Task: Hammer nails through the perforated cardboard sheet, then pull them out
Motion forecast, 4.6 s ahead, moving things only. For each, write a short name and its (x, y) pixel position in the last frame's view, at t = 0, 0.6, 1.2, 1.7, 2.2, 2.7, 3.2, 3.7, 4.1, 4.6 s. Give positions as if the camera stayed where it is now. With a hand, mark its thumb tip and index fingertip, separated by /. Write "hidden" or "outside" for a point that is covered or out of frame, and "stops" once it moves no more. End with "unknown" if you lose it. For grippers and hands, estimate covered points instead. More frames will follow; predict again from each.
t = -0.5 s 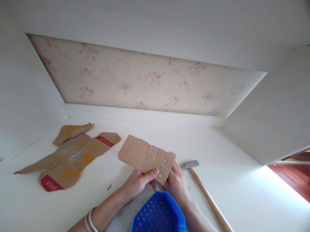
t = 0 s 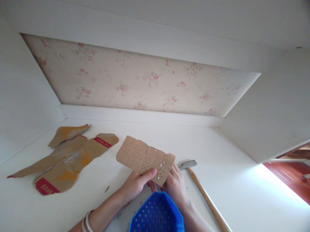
perforated cardboard sheet: (146, 160) (143, 156) (143, 162) (132, 152) (128, 153) (139, 155) (143, 156) stops
left hand: (158, 168)/(162, 183) (155, 163)/(158, 179) (156, 168)/(158, 180) (148, 157)/(151, 170) (146, 155)/(148, 165) (151, 161)/(156, 167) (152, 161)/(156, 164) (150, 159)/(153, 165) (152, 161)/(153, 171) (153, 162)/(152, 175)
right hand: (160, 173)/(159, 176) (162, 167)/(158, 171) (161, 165)/(158, 166) (166, 164)/(164, 165) (159, 167)/(154, 169) (157, 170)/(153, 170) (155, 174)/(153, 169) (152, 176)/(149, 177) (154, 177)/(150, 180) (155, 176)/(152, 180)

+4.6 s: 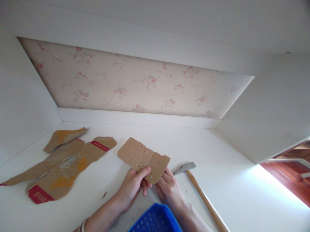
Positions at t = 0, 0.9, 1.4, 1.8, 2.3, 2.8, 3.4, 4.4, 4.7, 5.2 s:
perforated cardboard sheet: (144, 160) (141, 159) (145, 161) (140, 159) (142, 159) (139, 158) (138, 158) (131, 157) stops
small bunch of metal nails: hidden hidden (156, 161) (154, 157) (157, 159) (157, 160) (157, 164) (156, 165) (155, 167) (153, 172)
left hand: (152, 166)/(151, 179) (148, 164)/(147, 169) (151, 166)/(151, 170) (148, 162)/(150, 168) (151, 164)/(153, 173) (151, 164)/(155, 169) (154, 167)/(152, 183) (144, 159)/(143, 165) stops
right hand: (154, 180)/(150, 185) (157, 174)/(149, 173) (161, 173)/(151, 171) (155, 177)/(151, 174) (155, 177)/(152, 184) (156, 177)/(154, 167) (159, 174)/(155, 161) (161, 166)/(159, 161) (160, 168)/(157, 167) (155, 176)/(152, 178)

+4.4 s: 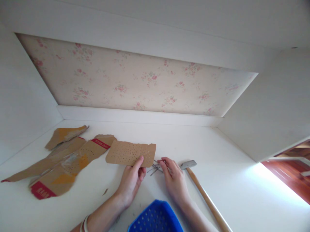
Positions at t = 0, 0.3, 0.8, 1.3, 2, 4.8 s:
perforated cardboard sheet: (131, 154) (131, 154) (131, 154) (131, 154) (132, 154) outside
small bunch of metal nails: (156, 162) (156, 165) (153, 169) (151, 173) (150, 170) (154, 172)
left hand: (145, 157)/(144, 163) (145, 157)/(144, 162) (144, 156)/(143, 164) (144, 157)/(144, 166) (144, 157)/(143, 168) outside
right hand: (162, 164)/(160, 159) (161, 165)/(158, 165) (156, 173)/(153, 175) (156, 176)/(150, 167) (155, 173)/(148, 170) (171, 204)/(177, 211)

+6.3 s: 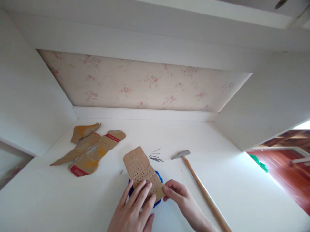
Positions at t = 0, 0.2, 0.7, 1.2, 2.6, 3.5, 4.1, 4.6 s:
perforated cardboard sheet: (143, 175) (144, 176) (146, 181) (145, 174) (142, 177) (143, 176) (160, 164) (163, 170)
blue plastic basket: (145, 189) (145, 189) (145, 189) (145, 189) (145, 189) (145, 189) (146, 183) (155, 187)
left hand: (154, 209)/(156, 195) (154, 204)/(156, 191) (151, 205)/(157, 190) (152, 203)/(156, 188) (149, 205)/(158, 190) (150, 204)/(159, 191) (143, 203)/(147, 201) (150, 208)/(156, 203)
right hand: (163, 186)/(164, 196) (164, 189)/(165, 199) (167, 191)/(168, 203) (165, 184)/(165, 195) (161, 189)/(164, 202) (160, 184)/(162, 189) (176, 181)/(173, 181) (178, 187)/(176, 187)

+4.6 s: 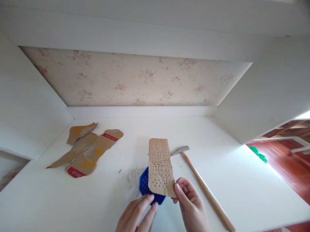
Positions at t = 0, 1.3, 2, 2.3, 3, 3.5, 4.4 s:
perforated cardboard sheet: (161, 168) (147, 179) (144, 184) (141, 184) (128, 193) (125, 196) (125, 195)
blue plastic basket: (151, 187) (139, 196) stops
left hand: (148, 207)/(154, 201) (144, 216)/(145, 203) (149, 215)/(151, 200) (147, 214)/(154, 203) (153, 211)/(155, 205) (148, 213)/(152, 212) (151, 206)/(156, 198)
right hand: (176, 185)/(175, 184) (167, 184)/(165, 186) (163, 187)/(163, 189) (161, 183)/(161, 181) (157, 171)/(155, 179) (153, 177)/(152, 180) (156, 147)/(154, 147)

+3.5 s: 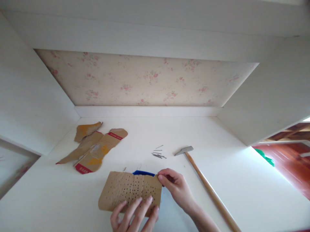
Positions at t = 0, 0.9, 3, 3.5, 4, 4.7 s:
thin metal nail: (159, 146) (158, 148) (154, 178) (155, 179) (153, 180) hidden
left hand: (154, 210)/(158, 209) (156, 203)/(161, 196) unknown
right hand: (158, 175)/(157, 178) (160, 147)/(158, 147) (158, 178)/(153, 184) (158, 178)/(154, 187) (157, 179)/(152, 185) (158, 179)/(153, 184)

